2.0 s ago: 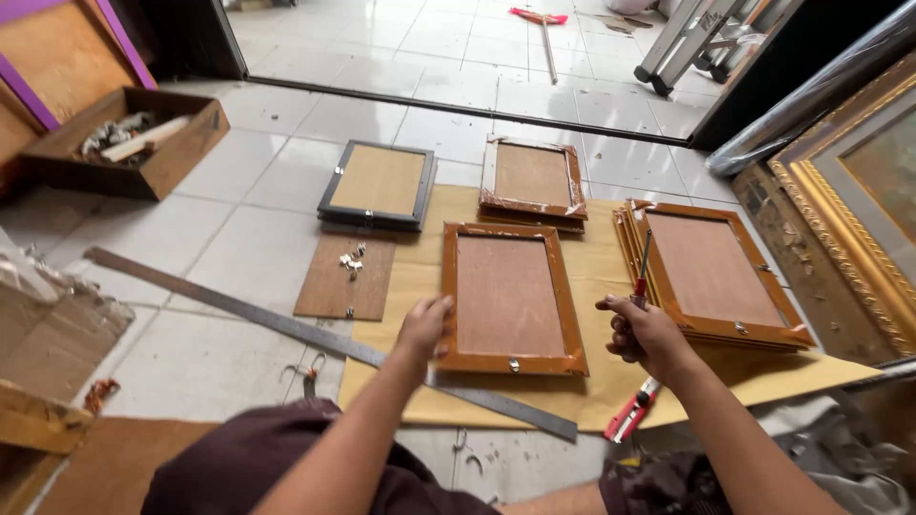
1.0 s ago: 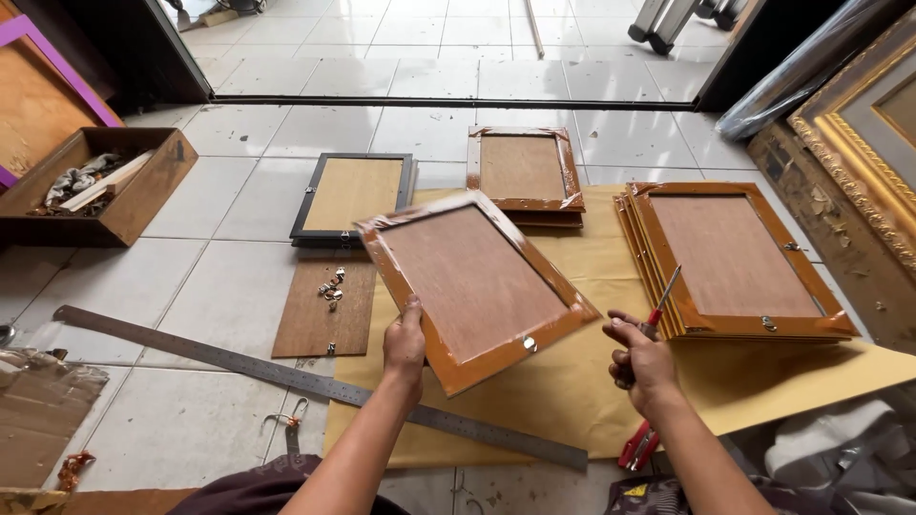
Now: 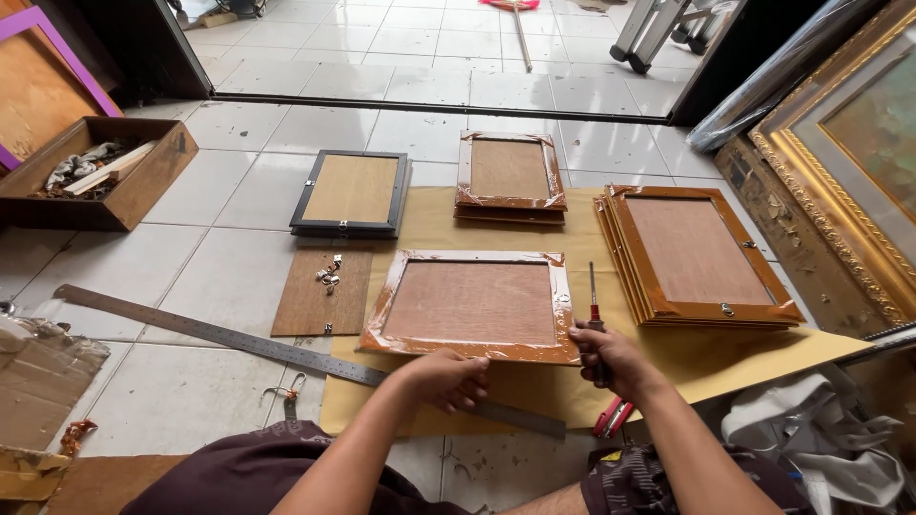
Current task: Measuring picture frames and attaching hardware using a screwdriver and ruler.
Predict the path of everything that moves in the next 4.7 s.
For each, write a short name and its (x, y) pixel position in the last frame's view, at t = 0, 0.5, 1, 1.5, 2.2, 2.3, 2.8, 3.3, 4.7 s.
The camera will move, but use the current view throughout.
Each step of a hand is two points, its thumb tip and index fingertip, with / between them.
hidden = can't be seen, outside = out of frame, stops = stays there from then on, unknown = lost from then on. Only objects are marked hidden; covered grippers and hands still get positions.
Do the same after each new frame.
brown wooden picture frame: (471, 303) (493, 300) (502, 287) stops
long steel ruler: (303, 358) (303, 358) (295, 355) (295, 339) (328, 337) (330, 336) (340, 302) (334, 308) (329, 320)
screwdriver with clear and red handle: (595, 318) (610, 321) (595, 327) (559, 353) (613, 321) (613, 319) (611, 317) (605, 316) (601, 288)
left hand: (489, 359)/(489, 384) (418, 329)/(404, 324) (455, 413)/(478, 392) (456, 374)/(462, 355) (418, 348)/(420, 322) (417, 345)/(416, 316) (407, 312)/(408, 298) (413, 310)/(407, 295) (413, 311)/(413, 303)
right hand: (569, 333)/(569, 325) (587, 330)/(591, 326) (579, 339)/(576, 327) (536, 372)/(540, 371) (591, 328)/(597, 329) (592, 324)/(598, 328) (595, 322)/(602, 326) (593, 326)/(600, 324) (584, 308)/(594, 290)

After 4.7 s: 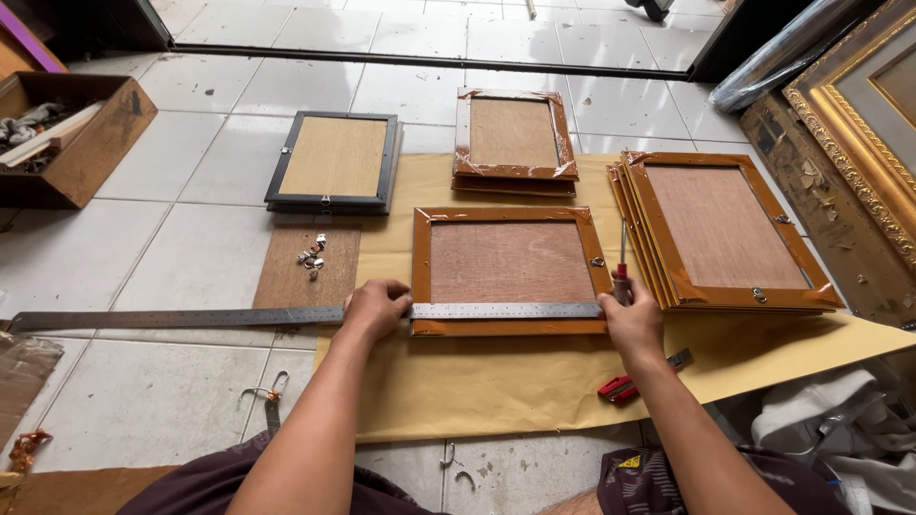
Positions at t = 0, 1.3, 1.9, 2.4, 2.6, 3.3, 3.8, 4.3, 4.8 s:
screwdriver with clear and red handle: (623, 275) (585, 299) (569, 309) (569, 306) (569, 306) (569, 306) (564, 307) (561, 310) (556, 312)
left hand: (408, 299)/(408, 289) (518, 368)/(495, 313) stops
right hand: (603, 298)/(614, 277) (553, 290)/(545, 281) (539, 302)/(536, 306) (545, 307)/(542, 316) (547, 306)/(542, 316) (541, 306)/(537, 313) (539, 309)/(535, 317) (534, 311)/(532, 318) (530, 312)/(529, 319)

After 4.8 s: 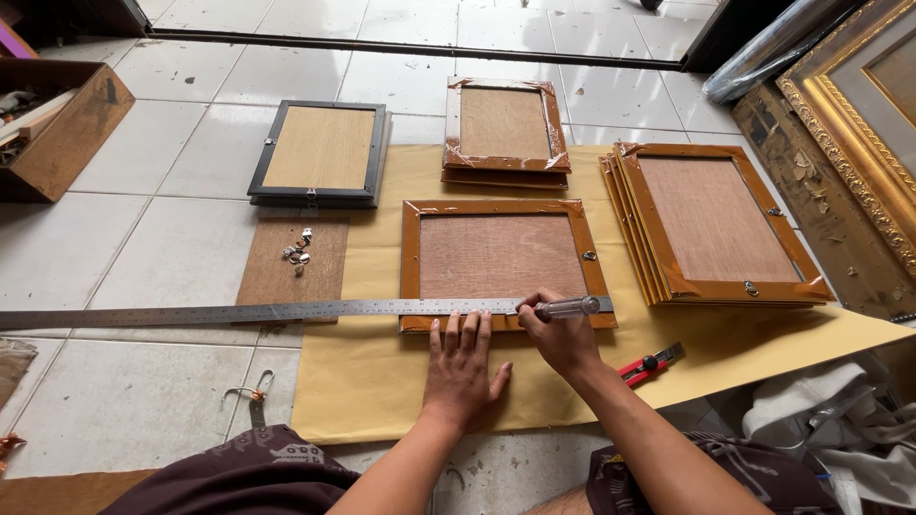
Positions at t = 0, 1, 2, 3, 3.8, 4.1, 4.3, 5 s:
long steel ruler: (301, 310) (302, 311) (301, 310) (290, 319) (287, 352) (277, 343) stops
screwdriver with clear and red handle: (550, 309) (554, 303) (550, 295) (623, 315) (503, 366) (411, 369) (350, 323) (269, 231)
left hand: (509, 366)/(487, 313) (509, 366)/(487, 313) (511, 366)/(488, 313) (396, 336)/(396, 300) (271, 333)/(271, 327) (284, 320)/(289, 306) (286, 313)/(292, 301) (246, 290)/(255, 276)
right hand: (522, 309)/(522, 316) (528, 305)/(528, 316) (522, 297)/(521, 313) (594, 292)/(577, 289) (488, 390)/(483, 327) (411, 352)/(404, 332) (320, 325)/(326, 329) (272, 239)/(277, 248)

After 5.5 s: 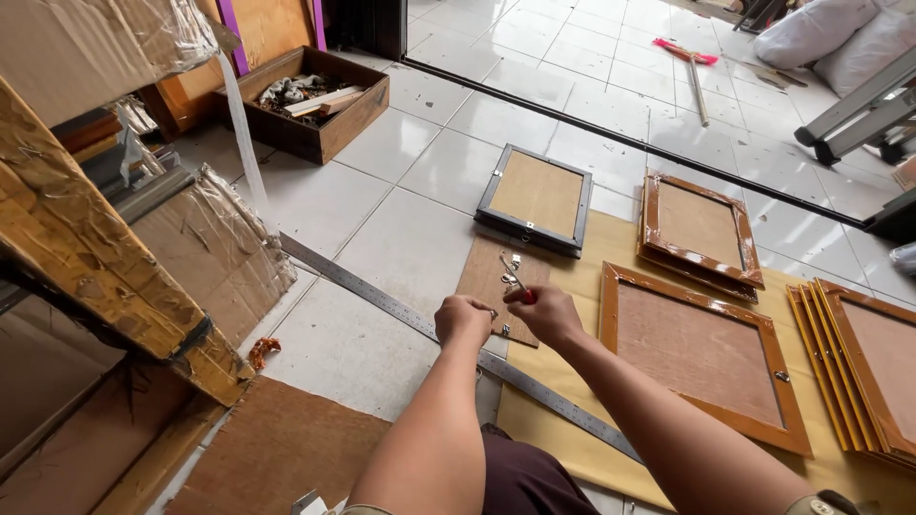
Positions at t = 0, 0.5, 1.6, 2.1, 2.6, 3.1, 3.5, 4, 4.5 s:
brown wooden picture frame: (694, 355) (694, 355) (694, 355) (694, 355) (694, 355) (687, 374) stops
screwdriver with clear and red handle: (527, 295) (517, 319) (661, 348) (828, 451) (789, 440) (815, 448) (739, 432) (731, 411) (740, 418)
small metal frame hanger: (505, 330) hidden hidden hidden (606, 396) (631, 399) (652, 402) (679, 406) (686, 404)
left hand: (484, 317)/(494, 312) (475, 319)/(478, 313) (521, 303)/(534, 295) (638, 370)/(639, 362) (607, 399)/(612, 391) (625, 420)/(630, 422) (692, 437)/(693, 431) (683, 400)/(676, 393) (688, 405)/(683, 398)
right hand: (504, 305)/(504, 298) (508, 334)/(511, 333) (637, 354)/(632, 348) (806, 443)/(808, 446) (776, 442)/(769, 445) (802, 451)/(792, 459) (718, 432)/(707, 421) (705, 407)/(692, 395) (714, 412)/(701, 399)

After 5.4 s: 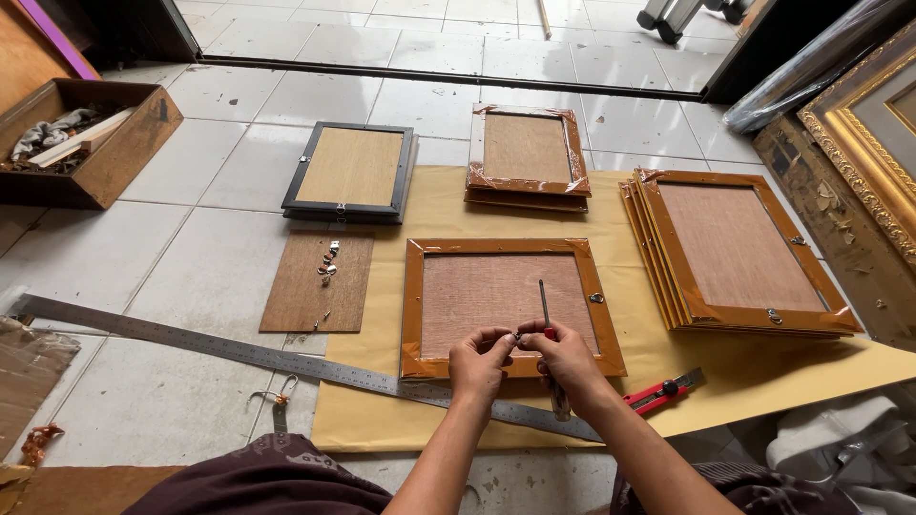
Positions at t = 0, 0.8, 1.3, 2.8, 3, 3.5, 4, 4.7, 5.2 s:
screwdriver with clear and red handle: (550, 336) (573, 312) (569, 299) (532, 318) (531, 318) (533, 318) (535, 331) (517, 349) (533, 340)
small metal frame hanger: (518, 339) (508, 341) (510, 356) (506, 362) stops
left hand: (514, 339)/(511, 333) (503, 342)/(496, 336) (500, 356)/(503, 355) (501, 355)/(505, 351) (502, 356)/(506, 351) (500, 359)/(498, 360) (502, 379)/(497, 380) (500, 444)/(500, 418) (497, 458)/(493, 421)
right hand: (524, 340)/(520, 330) (584, 304)/(570, 289) (569, 281)/(544, 296) (522, 326)/(538, 330) (520, 326)/(538, 331) (517, 327)/(528, 317) (541, 318)/(543, 301) (498, 320)/(542, 336) (528, 337)/(528, 342)

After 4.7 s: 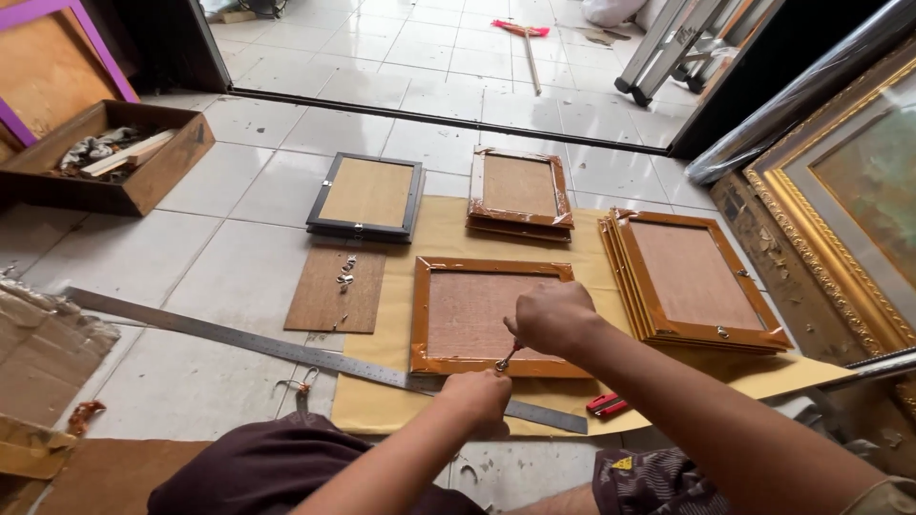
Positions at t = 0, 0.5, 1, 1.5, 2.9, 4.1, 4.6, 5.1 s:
screwdriver with clear and red handle: (517, 343) (530, 338) (540, 339) (517, 342) (518, 337) (531, 337) (525, 339) (521, 336)
left hand: (499, 426)/(499, 407) (496, 439)/(493, 410) (506, 417)/(503, 372) (500, 435)/(510, 399) stops
right hand: (502, 319)/(537, 334) (526, 334)/(525, 340) (548, 345)/(546, 319) (507, 321)/(526, 319) (515, 329)/(522, 345) (555, 337)/(499, 319) (515, 331)/(545, 344) (544, 326)/(522, 343)

